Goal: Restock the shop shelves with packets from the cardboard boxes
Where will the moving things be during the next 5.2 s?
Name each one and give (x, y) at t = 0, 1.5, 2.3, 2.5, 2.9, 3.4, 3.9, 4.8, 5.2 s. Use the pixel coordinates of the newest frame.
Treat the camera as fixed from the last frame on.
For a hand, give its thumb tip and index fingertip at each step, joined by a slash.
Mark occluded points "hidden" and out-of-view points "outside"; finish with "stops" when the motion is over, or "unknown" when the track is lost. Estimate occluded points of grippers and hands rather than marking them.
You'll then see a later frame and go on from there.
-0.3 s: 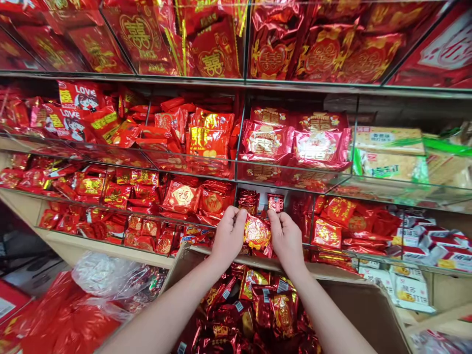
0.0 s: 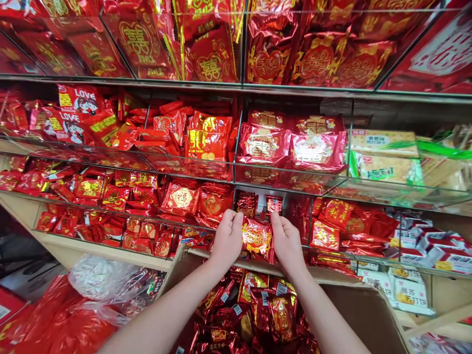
small red and gold foil packet: (256, 237) (254, 236) (252, 231) (256, 228) (255, 234) (255, 231) (262, 219) (248, 220) (248, 217)
small red foil packet: (274, 206) (272, 205) (265, 210) (259, 217) (255, 227) hidden hidden hidden hidden
left hand: (241, 213)/(239, 225) (260, 241)/(258, 248) (248, 222)/(245, 215) (245, 214)/(251, 219) (241, 212)/(239, 232) (240, 220)/(248, 221) (238, 223)/(231, 206) (241, 221)/(237, 212) (243, 222)/(240, 214)
right hand: (272, 215)/(273, 230) (259, 209)/(259, 197) (264, 208)/(270, 207) (256, 212)/(264, 213) (272, 214)/(273, 231) (267, 230)/(265, 235) (266, 222)/(272, 209) unknown

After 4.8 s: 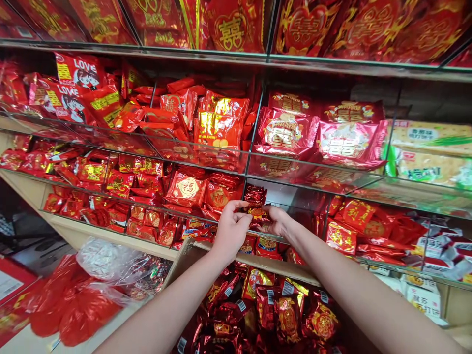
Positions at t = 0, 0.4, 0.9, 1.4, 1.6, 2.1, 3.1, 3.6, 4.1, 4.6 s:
small red and gold foil packet: (259, 215) (257, 212) (256, 220) (256, 219) (258, 217) (256, 205) (254, 209) stops
left hand: (251, 216)/(247, 206) (254, 217)/(250, 209) (255, 217)/(253, 210) (257, 217)/(256, 213) (257, 219)/(256, 215) (258, 220)/(258, 217) (266, 226)/(266, 224) (275, 238)/(278, 239) (275, 269)/(280, 267) (278, 267)/(282, 266)

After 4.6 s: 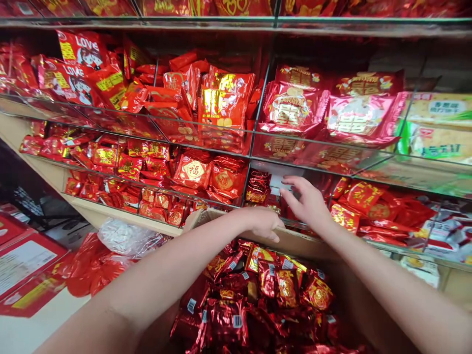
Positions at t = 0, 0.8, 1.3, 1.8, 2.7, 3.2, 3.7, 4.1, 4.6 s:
small red and gold foil packet: hidden (297, 252) (286, 209) (291, 222) (278, 193) (255, 193) stops
left hand: (278, 243)/(282, 242) (291, 216)/(294, 212) (279, 189)/(282, 188) (292, 207)/(287, 213) (277, 214)/(271, 217) (276, 220)/(271, 216) (277, 219)/(275, 215) stops
right hand: (282, 192)/(281, 188) (300, 244)/(314, 250) (303, 191)/(298, 207) (309, 196)/(303, 212) (284, 192)/(282, 181) (263, 192)/(257, 182) (264, 199)/(259, 198) (259, 205)/(259, 197) (259, 205)/(260, 197)

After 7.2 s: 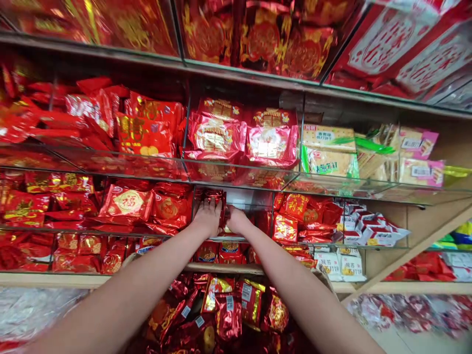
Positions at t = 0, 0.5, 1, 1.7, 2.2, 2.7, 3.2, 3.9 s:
left hand: (221, 232)/(220, 202) (237, 216)/(230, 198) (236, 215)/(229, 205) (239, 203)/(232, 192) (242, 348)/(281, 344) (224, 333)/(237, 289) (250, 245)/(248, 244) (236, 232)/(245, 227)
right hand: (229, 221)/(221, 212) (287, 300)/(279, 283) (293, 300)/(284, 287) (294, 294)/(285, 290) unknown

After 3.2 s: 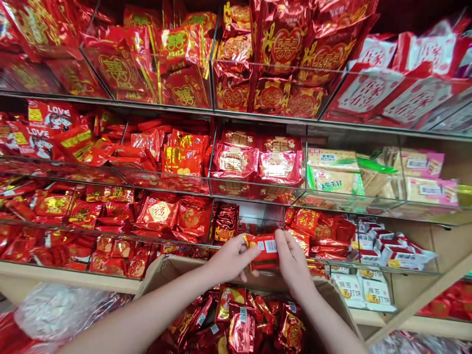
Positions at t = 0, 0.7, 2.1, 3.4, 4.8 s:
red and yellow cracker packet: (263, 250) (262, 243) (315, 318) (291, 329) (291, 329)
small red and gold foil packet: hidden hidden hidden (252, 243) (258, 233)
left hand: (263, 249)/(261, 250) (250, 237)/(259, 234) (252, 297)/(260, 290) (249, 234)/(252, 236) (257, 245)/(250, 241)
right hand: (276, 233)/(274, 245) (278, 232)/(268, 236) (309, 293)/(309, 284) (261, 243)/(258, 236) (271, 240)/(277, 242)

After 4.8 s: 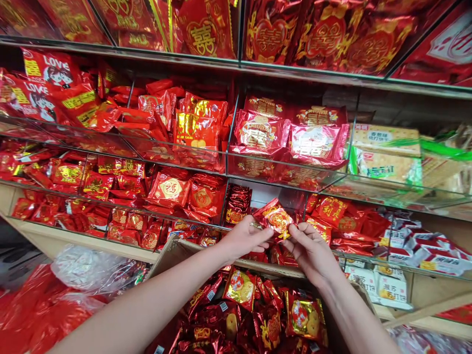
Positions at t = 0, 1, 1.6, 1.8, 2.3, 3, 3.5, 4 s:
small red and gold foil packet: (276, 219) (277, 229) (269, 235) (270, 236) (263, 213) (243, 222) (255, 217) (255, 223)
left hand: (275, 232)/(266, 226) (268, 225)/(268, 217) (257, 212)/(257, 219) (256, 212)/(255, 219) (277, 261)/(269, 261) (272, 249)/(270, 252) (244, 218)/(247, 212) (247, 219)/(247, 218)
right hand: (292, 228)/(297, 231) (284, 228)/(285, 219) (288, 222)/(286, 239) (286, 222)/(285, 239) (267, 215)/(272, 210) (244, 221)/(248, 216) (253, 226)/(252, 216) (254, 228)/(256, 226)

